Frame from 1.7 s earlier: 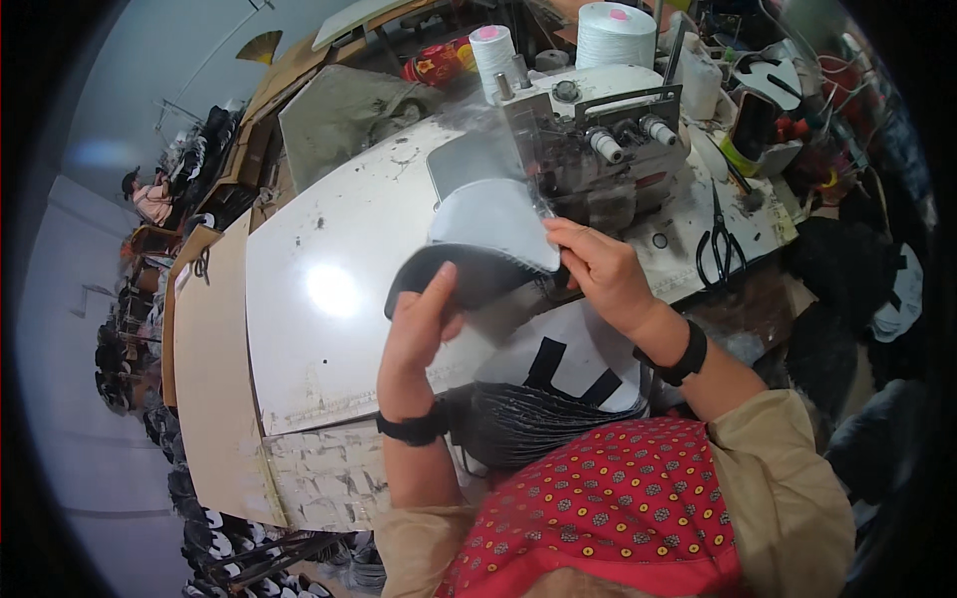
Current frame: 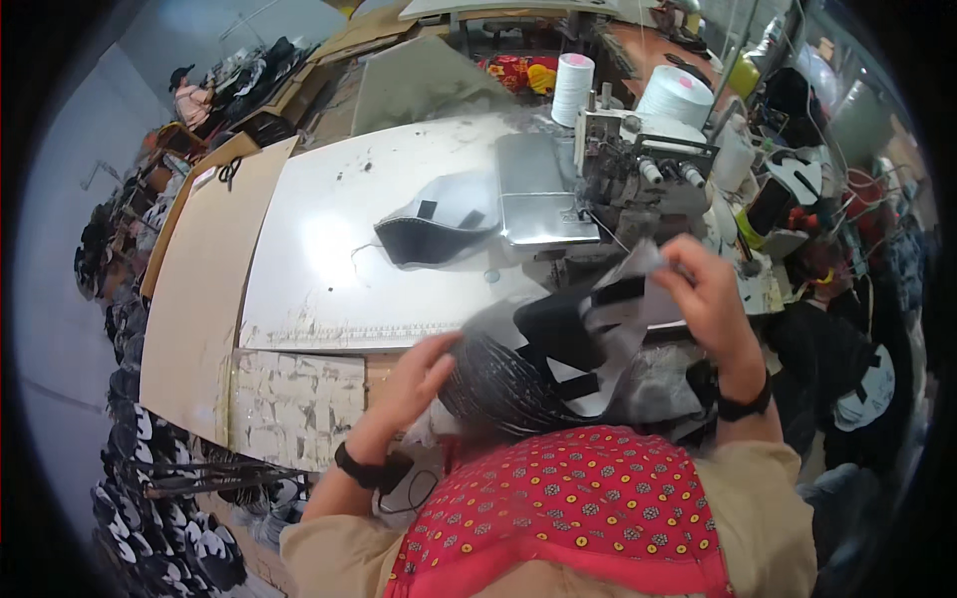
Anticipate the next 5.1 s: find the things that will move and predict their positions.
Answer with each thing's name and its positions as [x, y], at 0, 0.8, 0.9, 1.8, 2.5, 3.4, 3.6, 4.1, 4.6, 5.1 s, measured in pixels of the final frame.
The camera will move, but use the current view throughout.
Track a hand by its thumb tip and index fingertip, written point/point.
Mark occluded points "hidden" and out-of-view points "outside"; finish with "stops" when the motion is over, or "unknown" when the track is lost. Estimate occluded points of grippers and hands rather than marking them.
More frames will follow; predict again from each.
black and grey fabric piece: [591, 317] [539, 191] [533, 185] [588, 157] [570, 172] [553, 151] [516, 147] [469, 168] stops
black and grey fabric piece: hidden [545, 350] [545, 350] [545, 350] [545, 350] [545, 350] [544, 341] [542, 250] [517, 202] [525, 207]
left hand: [455, 352]/[459, 326] [494, 169]/[498, 173] [484, 170]/[484, 181] [518, 220]/[527, 201] [500, 173]/[517, 182] [544, 206]/[535, 226] [456, 184]/[453, 197] [454, 204]/[464, 214] [482, 189]/[483, 202] [532, 257]/[561, 218]
right hand: [640, 273]/[641, 264] [575, 247]/[565, 241] [574, 249]/[567, 240] [583, 248]/[585, 241] [591, 273]/[584, 263] [602, 281]/[611, 271] [588, 323]/[594, 308] [601, 241]/[591, 234] [578, 259]/[579, 237] [591, 251]/[588, 237]

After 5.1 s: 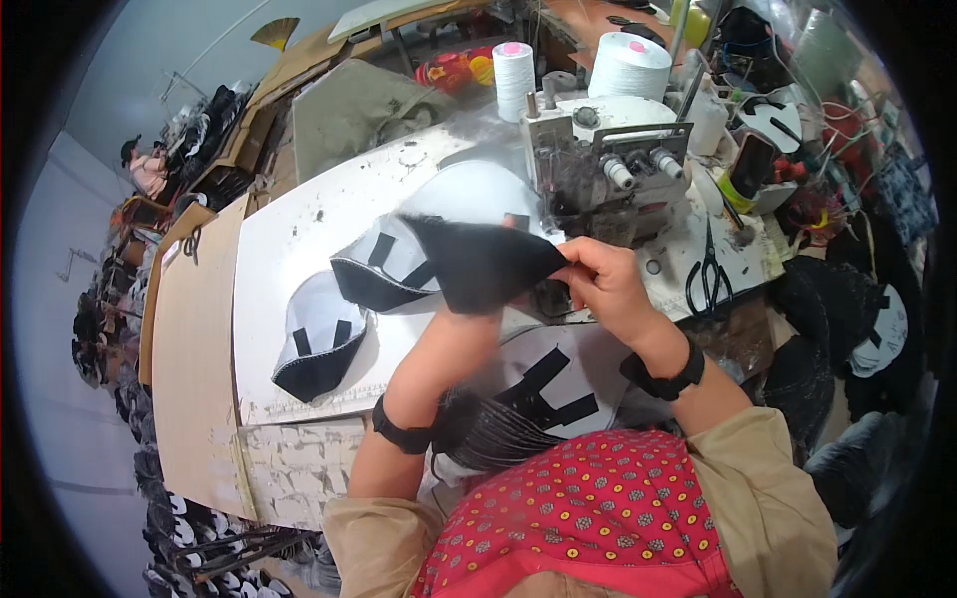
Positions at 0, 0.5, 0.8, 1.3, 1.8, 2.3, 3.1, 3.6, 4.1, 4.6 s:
black and grey fabric piece: [478, 242] [517, 176] [506, 275] [480, 228] [466, 184] [380, 251] stops
black and grey fabric piece: [546, 381] [546, 381] [546, 381] [546, 381] [546, 381] [545, 378] [573, 375] [576, 374] [574, 371] [555, 360]
left hand: [497, 298]/[518, 250] [494, 250]/[476, 203] [480, 261]/[490, 262] [426, 226]/[437, 245] [468, 228]/[469, 245] [376, 309]/[366, 322] [506, 361]/[506, 346] [521, 369]/[518, 361] stops
right hand: [560, 274]/[553, 262] [547, 270]/[546, 265] [579, 293]/[563, 284] [555, 277]/[551, 265] [575, 325]/[574, 317] [565, 362]/[575, 348] [610, 182]/[632, 191] [610, 183]/[632, 192] [619, 186]/[636, 191] [586, 365]/[595, 345]

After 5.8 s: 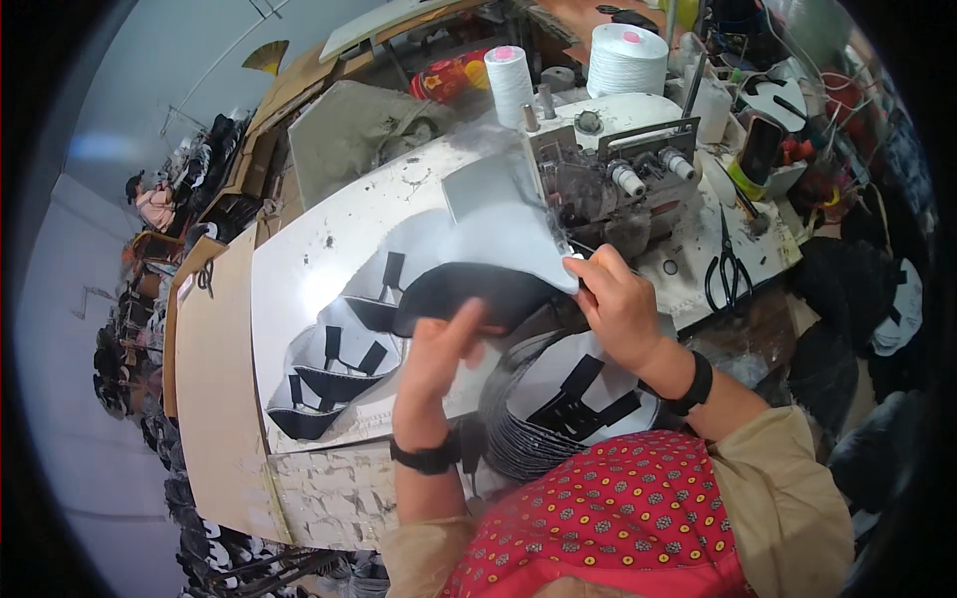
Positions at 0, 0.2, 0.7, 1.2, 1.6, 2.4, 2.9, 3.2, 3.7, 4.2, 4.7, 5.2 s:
black and grey fabric piece: [486, 269] [489, 274] [525, 196] [509, 280] [482, 254] [403, 249] [395, 299] stops
black and grey fabric piece: [576, 389] [576, 389] [576, 389] [576, 389] [576, 389] [577, 378] [516, 265] [480, 248] [489, 258] [549, 193] [499, 243] [490, 276]
left hand: [478, 302]/[486, 316] [521, 321]/[532, 292] [487, 270]/[482, 242] [464, 263]/[483, 263] [439, 254]/[455, 265] [376, 273]/[373, 283] [432, 251]/[461, 234] [437, 248]/[445, 259] [505, 325]/[522, 262] [504, 269]/[492, 228] [438, 235]/[460, 234] [512, 317]/[523, 356]
right hand: [581, 290]/[573, 268] [577, 287]/[571, 273] [556, 297]/[566, 293] [592, 326]/[581, 317] [570, 297]/[566, 281] [646, 359]/[644, 355] [576, 259]/[567, 251] [570, 297]/[558, 278] [571, 300]/[565, 286] [564, 292]/[562, 275] [578, 307]/[569, 297] [594, 273]/[587, 262]

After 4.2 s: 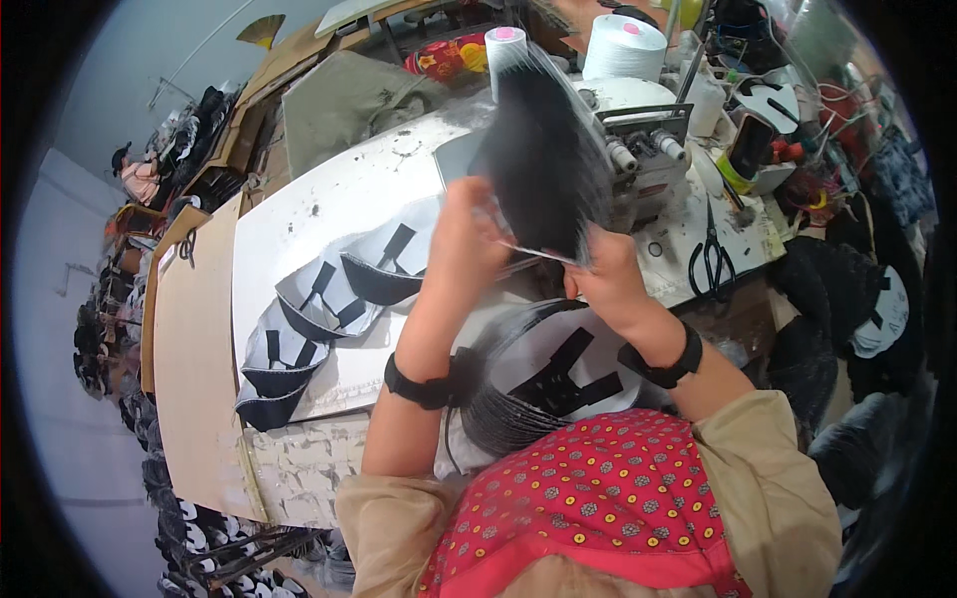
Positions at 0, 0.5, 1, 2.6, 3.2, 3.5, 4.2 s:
black and grey fabric piece: [541, 164] [489, 211] [478, 243] [385, 233] stops
small oil bottle with yellow nozzle: hidden hidden hidden [701, 229] [596, 210] [587, 203] [582, 200]
left hand: [492, 237]/[482, 195] [428, 199]/[450, 199] [498, 284]/[507, 325] [408, 324]/[409, 319] [417, 323]/[416, 317] stops
right hand: [551, 262]/[550, 245] [565, 278]/[556, 267] [582, 246]/[576, 234] [699, 226]/[716, 174] [600, 222]/[613, 179] [591, 219]/[603, 176] [598, 218]/[596, 171]

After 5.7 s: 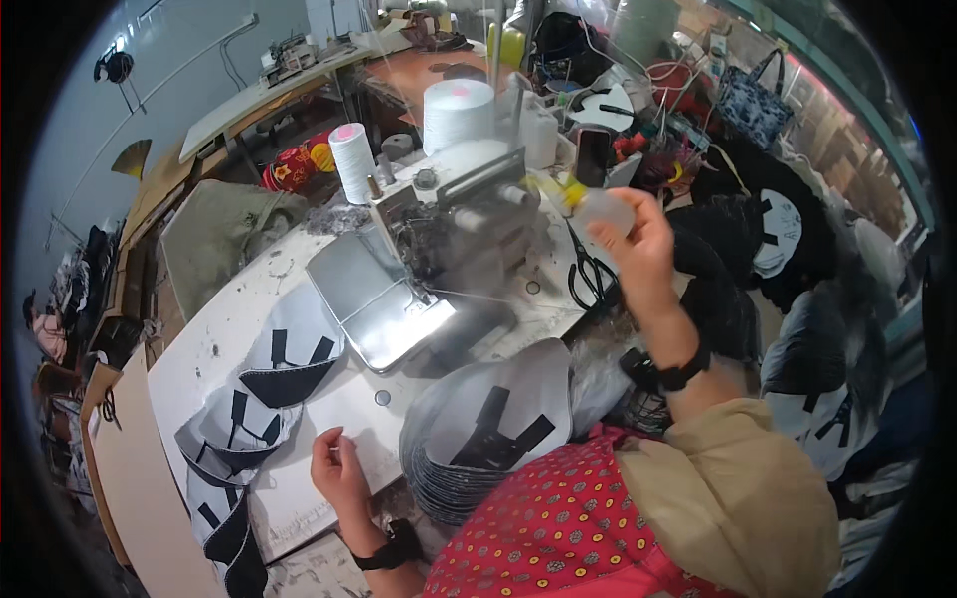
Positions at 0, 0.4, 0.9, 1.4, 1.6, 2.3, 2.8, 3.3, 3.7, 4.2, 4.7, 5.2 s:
black and grey fabric piece: [493, 419] [493, 419] [482, 410] [439, 359] [395, 328] [380, 326] [385, 268] [397, 335] [359, 315] [353, 300] [280, 357] [285, 377]
black and grey fabric piece: hidden hidden hidden hidden [488, 424] [488, 424] [488, 424] [488, 424] [488, 424] [488, 424] [499, 393] [377, 312]
small oil bottle with yellow nozzle: [601, 211] [579, 217] stops
left hand: [344, 441]/[340, 429] [457, 446]/[452, 428] [454, 444]/[449, 429] [356, 396]/[372, 386] [338, 333]/[345, 311] [403, 372]/[409, 329] [374, 331]/[350, 294] [348, 330]/[375, 330] [308, 322]/[323, 328] [385, 327]/[378, 331] [253, 386]/[228, 382] [334, 321]/[330, 304]
right hand: [589, 224]/[602, 193] [569, 224]/[588, 211] [506, 387]/[498, 372] [474, 307]/[462, 308] [444, 303]/[434, 300] [453, 326]/[449, 316] [441, 330]/[448, 324] [485, 350]/[469, 347] [449, 337]/[439, 326] [485, 366]/[489, 358] [529, 340]/[530, 333] [443, 334]/[432, 326]

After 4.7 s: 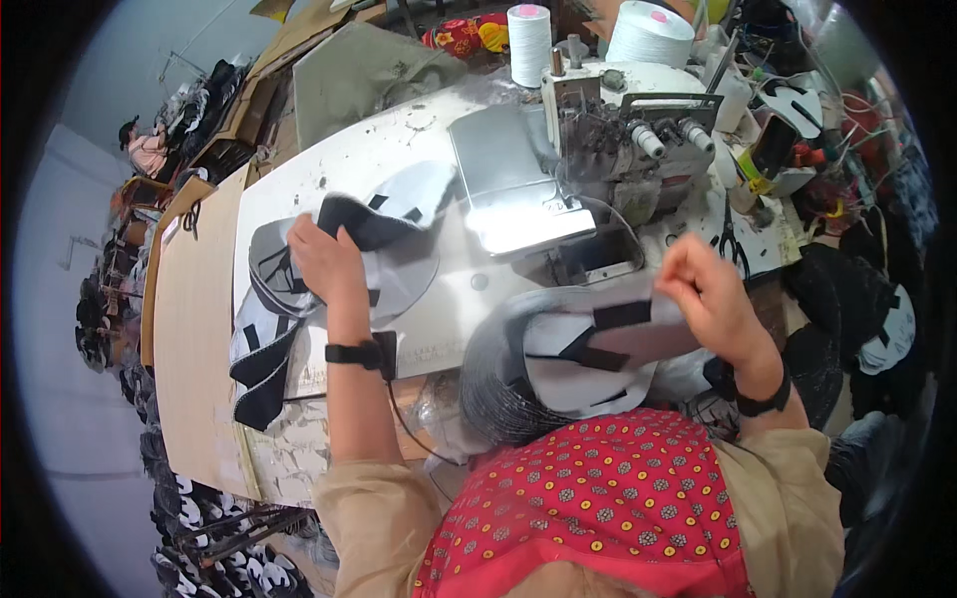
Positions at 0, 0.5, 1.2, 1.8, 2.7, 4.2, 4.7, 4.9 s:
black and grey fabric piece: [606, 329] [512, 191] [498, 209] [539, 190] [497, 223] hidden [411, 193] [411, 193]
black and grey fabric piece: hidden [572, 359] [572, 359] [572, 359] [572, 359] [502, 189] [485, 223] [510, 187]
left hand: [349, 227]/[324, 217] [460, 187]/[462, 170] [515, 262]/[538, 210] [524, 228]/[509, 179] [466, 252]/[483, 292] [457, 181]/[459, 176] [514, 277]/[537, 260] [503, 268]/[536, 224]
right hand: [650, 290]/[654, 283] [568, 243]/[559, 230] [580, 245]/[574, 232] [567, 247]/[562, 230] [585, 246]/[587, 223] [559, 254]/[552, 244] [580, 241]/[579, 224] [583, 254]/[579, 244]

